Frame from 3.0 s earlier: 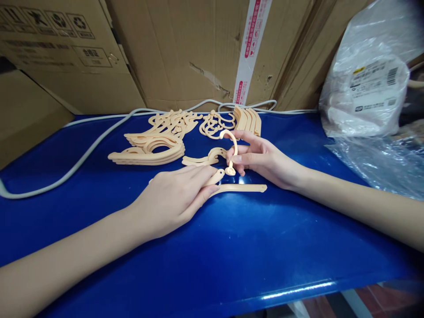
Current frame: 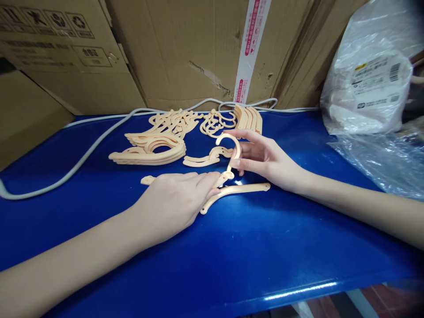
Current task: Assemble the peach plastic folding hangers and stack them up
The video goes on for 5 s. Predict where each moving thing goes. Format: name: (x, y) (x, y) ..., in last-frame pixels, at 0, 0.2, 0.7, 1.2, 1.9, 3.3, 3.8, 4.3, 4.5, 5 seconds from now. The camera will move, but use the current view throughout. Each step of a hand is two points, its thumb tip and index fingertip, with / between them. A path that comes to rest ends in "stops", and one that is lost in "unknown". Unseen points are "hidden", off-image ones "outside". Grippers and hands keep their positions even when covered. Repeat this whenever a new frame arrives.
peach plastic hanger hook: (235, 150) (236, 149) (236, 147) (231, 143) (209, 142) (213, 149) (220, 149) (223, 152) (226, 154) (229, 165)
peach plastic hanger arm: (189, 181) (188, 181) (184, 181) (167, 188) (173, 201) (178, 213) (180, 209) (183, 206) (172, 201) (155, 191)
peach plastic hanger arm: (235, 189) (235, 189) (235, 189) (235, 189) (233, 182) (246, 183) (245, 184) (244, 184) (243, 184) (242, 176)
left hand: (220, 187)/(213, 187) (220, 189)/(214, 186) (217, 189)/(214, 183) (209, 180)/(217, 174) (211, 167)/(211, 167) (219, 181)/(213, 181) (220, 181)/(215, 183) (219, 182)/(217, 183) (216, 180)/(214, 189) (211, 200)/(198, 207)
right hand: (231, 165)/(224, 136) (233, 165)/(223, 135) (233, 160)/(222, 131) (225, 175)/(218, 134) (237, 177)/(222, 181) (225, 193)/(222, 184) (224, 195)/(226, 189) (225, 192)/(228, 191) (222, 194)/(228, 191) (219, 203)/(241, 177)

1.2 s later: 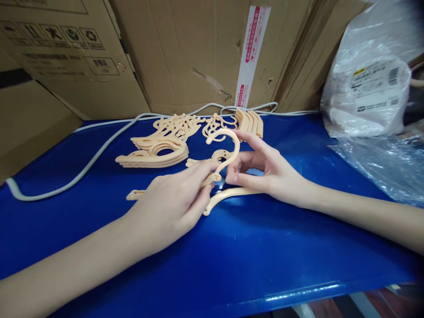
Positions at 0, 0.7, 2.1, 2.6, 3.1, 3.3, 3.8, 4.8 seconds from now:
peach plastic hanger hook: (233, 148) (212, 147) (216, 153) (222, 154) (225, 156) (228, 159) (231, 169) (227, 178)
peach plastic hanger arm: (174, 190) (179, 202) (184, 213) (186, 210) (188, 207) (178, 203) (162, 193) (164, 190)
peach plastic hanger arm: (233, 192) (235, 184) (247, 186) (246, 187) (245, 187) (244, 187) (243, 179) (236, 165)
left hand: (212, 183)/(219, 177) (214, 171)/(214, 170) (222, 183)/(216, 183) (223, 184)/(218, 186) (222, 185)/(219, 186) (218, 183)/(217, 192) (214, 202)/(201, 209) (225, 205)/(209, 202)
right hand: (227, 179)/(220, 139) (238, 180)/(225, 184) (228, 195)/(224, 187) (227, 197)/(228, 192) (227, 194)/(230, 193) (224, 196)/(230, 193) (222, 204)/(243, 180) (233, 187)/(231, 183)

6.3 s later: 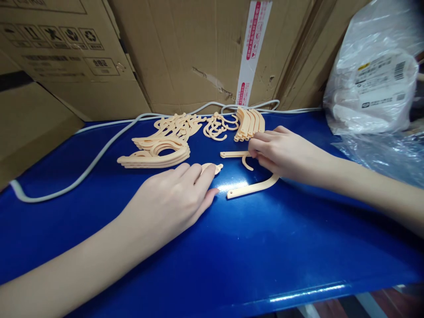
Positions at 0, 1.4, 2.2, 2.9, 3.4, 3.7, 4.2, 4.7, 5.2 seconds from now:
peach plastic hanger hook: (247, 162) (252, 141) (244, 151) (244, 151) (243, 152) (242, 153) (241, 160) (240, 158) (238, 157)
peach plastic hanger arm: (254, 188) (240, 193) (236, 180) (237, 180) (236, 181) (236, 181) (237, 183) stops
peach plastic hanger arm: (246, 155) (264, 130) (249, 143) (250, 139) (249, 142) (249, 142) (244, 152) (245, 148) (242, 147)
small peach hanger end clip: (204, 168) (203, 173) (209, 173) (211, 180) (211, 183) (212, 182) (211, 188) (208, 190) (207, 194)
left hand: (214, 188)/(214, 167) (197, 169)/(201, 165) (207, 176)/(205, 184) (220, 184)/(202, 186) (217, 184)/(205, 182) (220, 188)/(201, 185) (220, 189)/(197, 191) (219, 188)/(195, 196) (220, 190)/(193, 201)
right hand: (258, 153)/(255, 160) (237, 201)/(238, 190) (236, 184)/(227, 176) (238, 185)/(226, 174) (237, 186)/(226, 176) (239, 185)/(226, 175) (239, 190)/(225, 187) stops

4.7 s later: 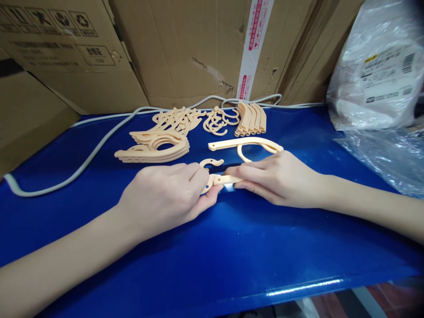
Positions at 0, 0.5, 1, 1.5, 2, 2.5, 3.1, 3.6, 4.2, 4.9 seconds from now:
peach plastic hanger hook: (241, 151) (239, 150) (231, 144) (232, 147) (233, 149) (233, 149) (231, 138) (233, 136) (233, 137) (228, 145)
peach plastic hanger arm: (237, 179) (237, 180) (240, 168) (241, 169) (243, 173) (246, 178) (245, 182) (240, 183) stops
peach plastic hanger arm: (246, 140) (243, 140) (233, 135) (234, 137) (234, 139) (235, 138) (239, 131) (239, 126) (240, 128) (231, 135)
small peach hanger end clip: (207, 184) (206, 188) (201, 180) (204, 180) (206, 185) (210, 192) (219, 165) (226, 170) (229, 173) (225, 177)
left hand: (218, 182)/(193, 190) (219, 184)/(192, 195) (211, 175)/(186, 188) (212, 176)/(189, 190) (217, 184)/(193, 191) (214, 191)/(201, 193) (213, 184)/(222, 186) (204, 180)/(218, 189) (225, 195)/(224, 182) (218, 190)/(230, 183)
right hand: (239, 184)/(226, 177) (238, 186)/(224, 179) (251, 143)/(249, 151) (248, 144)/(241, 149) (248, 147)/(241, 150) (248, 146)/(242, 150) (249, 143)/(240, 142) (248, 145)/(245, 144) (248, 147)/(244, 147) (244, 154)/(237, 152)

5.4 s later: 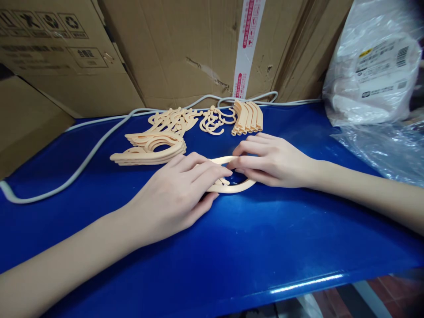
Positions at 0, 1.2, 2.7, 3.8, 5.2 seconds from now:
peach plastic hanger hook: (225, 171) (239, 208) hidden hidden hidden
peach plastic hanger arm: (229, 189) (208, 228) (198, 163) (204, 161) (207, 165)
peach plastic hanger arm: (224, 160) (248, 226) (220, 193) (224, 184) (226, 186)
small peach hanger end clip: (217, 181) (222, 189) (223, 160) (222, 158) hidden
small peach hanger end clip: hidden (276, 140) (251, 172) (257, 172) (261, 185)
left hand: (216, 188)/(227, 176) (201, 181)/(222, 195) (225, 197)/(218, 199) (227, 190)/(231, 186) (227, 192)/(232, 194)
right hand: (240, 171)/(232, 170) (286, 111)/(282, 109) (251, 177)/(236, 177) (246, 181)/(245, 189) (251, 187)/(240, 178)

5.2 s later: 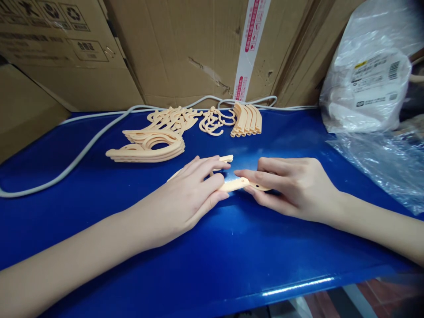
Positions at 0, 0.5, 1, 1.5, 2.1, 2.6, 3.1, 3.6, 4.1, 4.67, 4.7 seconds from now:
peach plastic hanger hook: hidden (214, 183) (215, 174) (212, 172) (212, 172) (214, 179) (221, 182) (231, 185) (235, 184) (223, 168) (222, 168)
peach plastic hanger arm: (205, 164) (201, 166) (193, 167) (193, 165) (194, 166) (196, 171) (196, 178) (205, 196) (233, 213) (228, 200) (228, 200)
peach plastic hanger arm: (224, 186) (234, 212) (231, 209) (227, 200) (227, 208) (224, 207) (227, 200) (240, 200) (244, 181) (234, 158) (233, 158)
small peach hanger end clip: hidden (221, 158) (215, 153) (211, 151) (211, 152) (214, 160) (219, 165) (217, 173) (216, 194) (209, 191) (209, 191)
small peach hanger end clip: (260, 185) (284, 203) (274, 195) (253, 169) (230, 192) (233, 196) (233, 185) (236, 176) (223, 178) (211, 168) (211, 168)
left hand: (225, 192)/(229, 194) (223, 193)/(228, 192) (215, 181)/(220, 166) (211, 178)/(218, 166) (213, 179)/(221, 164) (211, 187)/(219, 165) (221, 187)/(225, 169) (207, 178)/(225, 172) (224, 219)/(233, 169) (224, 207)/(221, 153) (225, 208)/(221, 152)
right hand: (249, 188)/(238, 179) (255, 232)/(260, 200) (254, 227)/(254, 195) (247, 204)/(248, 166) (246, 216)/(236, 195) (246, 209)/(232, 198) (250, 188)/(229, 184) (251, 176)/(240, 172) (250, 214)/(227, 161) (251, 173)/(259, 186) (251, 173)/(259, 186)

